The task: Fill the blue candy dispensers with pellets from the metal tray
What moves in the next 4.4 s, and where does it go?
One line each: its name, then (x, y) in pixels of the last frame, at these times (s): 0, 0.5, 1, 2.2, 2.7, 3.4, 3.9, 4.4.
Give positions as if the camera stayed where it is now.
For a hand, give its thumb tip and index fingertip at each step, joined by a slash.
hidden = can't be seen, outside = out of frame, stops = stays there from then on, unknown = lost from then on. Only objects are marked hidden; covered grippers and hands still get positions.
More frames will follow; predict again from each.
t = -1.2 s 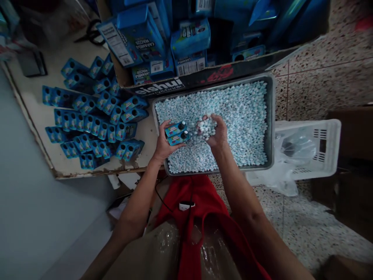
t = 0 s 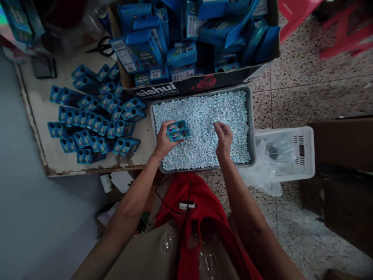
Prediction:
pair of blue candy dispensers: (178, 131) (172, 134) (175, 135) (151, 133) (136, 133) stops
blue candy dispenser: (145, 49) (145, 49) (145, 49) (145, 49) (145, 49) (135, 64) (163, 107) (184, 133)
blue candy dispenser: (182, 54) (182, 54) (182, 54) (182, 54) (182, 54) (176, 67) (194, 95) (191, 125)
left hand: (186, 141)/(175, 123) (179, 146)/(168, 126) (178, 144)/(172, 127) (160, 139)/(144, 126) (145, 137)/(130, 131) (140, 69)/(123, 52) (156, 106)/(156, 102) (184, 138)/(173, 129)

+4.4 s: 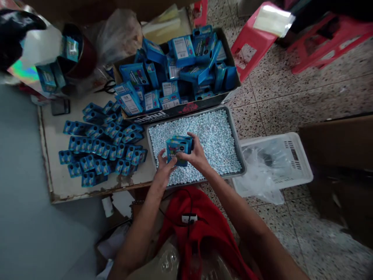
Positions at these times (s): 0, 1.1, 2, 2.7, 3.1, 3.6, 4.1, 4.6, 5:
blue candy dispenser: (177, 151) (163, 158) (179, 151) (176, 149) (178, 149) (181, 149) (176, 152) (184, 148) (177, 151)
blue candy dispenser: (181, 144) (158, 152) (176, 143) (173, 142) (175, 141) (177, 142) (172, 146) (179, 139) (175, 143)
left hand: (175, 156)/(167, 149) (168, 161)/(163, 153) (182, 156)/(173, 142) (181, 156)/(173, 142) (182, 156)/(173, 141) (185, 153)/(176, 139) (181, 156)/(169, 145) (190, 151)/(177, 137) (180, 152)/(172, 139)
right hand: (175, 156)/(187, 135) (195, 142)/(191, 137) unknown

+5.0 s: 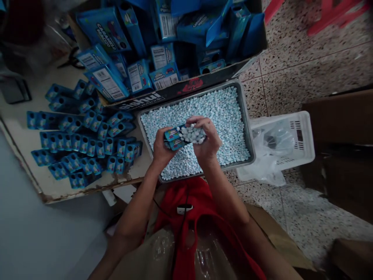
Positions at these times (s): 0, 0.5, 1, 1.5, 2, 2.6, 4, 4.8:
blue candy dispenser: (177, 143) (173, 144) (165, 139) (162, 143) (180, 146) (175, 143) (134, 161) (134, 160)
blue candy dispenser: (174, 134) (169, 135) (158, 131) (155, 134) (175, 138) (170, 137) (123, 162) hidden
left hand: (181, 144)/(170, 130) (180, 149)/(170, 135) (173, 145)/(159, 130) (168, 148)/(153, 133) (185, 151)/(175, 134) (177, 145)/(168, 133) (144, 161)/(126, 164) (138, 12)/outside
right hand: (206, 122)/(197, 128) (206, 118)/(189, 130) (192, 112)/(194, 110) (180, 132)/(185, 130) (205, 125)/(197, 135) (207, 128)/(198, 133) (183, 125)/(187, 120) (162, 41)/(161, 13)

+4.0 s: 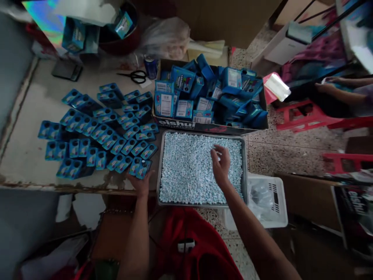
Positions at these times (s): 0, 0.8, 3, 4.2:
pair of blue candy dispensers: hidden hidden (180, 171) (204, 171)
left hand: (153, 172)/(133, 169) (208, 82)/(201, 73) unknown
right hand: (212, 152)/(212, 149) (211, 98)/(217, 87) (185, 174)/(179, 160) (216, 167)/(211, 162)

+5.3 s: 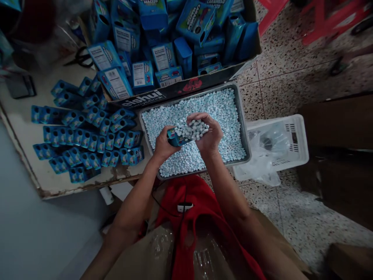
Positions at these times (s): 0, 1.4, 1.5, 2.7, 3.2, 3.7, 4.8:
pair of blue candy dispensers: (178, 137) (157, 136) (157, 138) (179, 138) (161, 140) (167, 143) (180, 140)
left hand: (181, 147)/(176, 130) (165, 147)/(151, 132) (164, 147)/(151, 133) (187, 147)/(174, 133) (168, 148)/(154, 136) (171, 151)/(162, 135) (188, 152)/(178, 133)
right hand: (207, 118)/(186, 117) (176, 124)/(179, 123) (181, 121)/(177, 125) (184, 143)/(184, 131) (165, 127)/(168, 114) (185, 129)/(188, 132) (209, 134)/(207, 133)

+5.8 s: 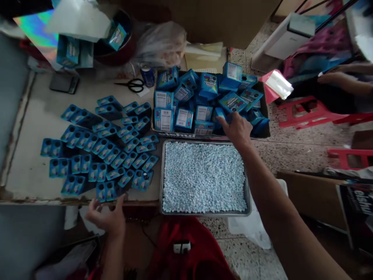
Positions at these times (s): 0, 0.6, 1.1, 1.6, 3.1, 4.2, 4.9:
blue candy dispenser: (164, 120) (167, 117) (183, 160) (204, 179) (170, 197) (198, 180) (204, 181)
blue candy dispenser: (220, 118) (219, 126) (221, 162) (221, 183) (168, 189) (198, 171) (202, 173)
left hand: (123, 189)/(99, 191) (179, 124)/(160, 101) (174, 152)/(179, 154) (208, 174)/(208, 181) (178, 201)/(168, 185) (202, 188)/(197, 169) (204, 184)/(205, 169)
right hand: (221, 116)/(228, 118) (227, 134)/(229, 129) (229, 171)/(229, 170) (227, 189)/(223, 192) (176, 172)/(175, 168) (227, 163)/(222, 163) (250, 167)/(236, 169)

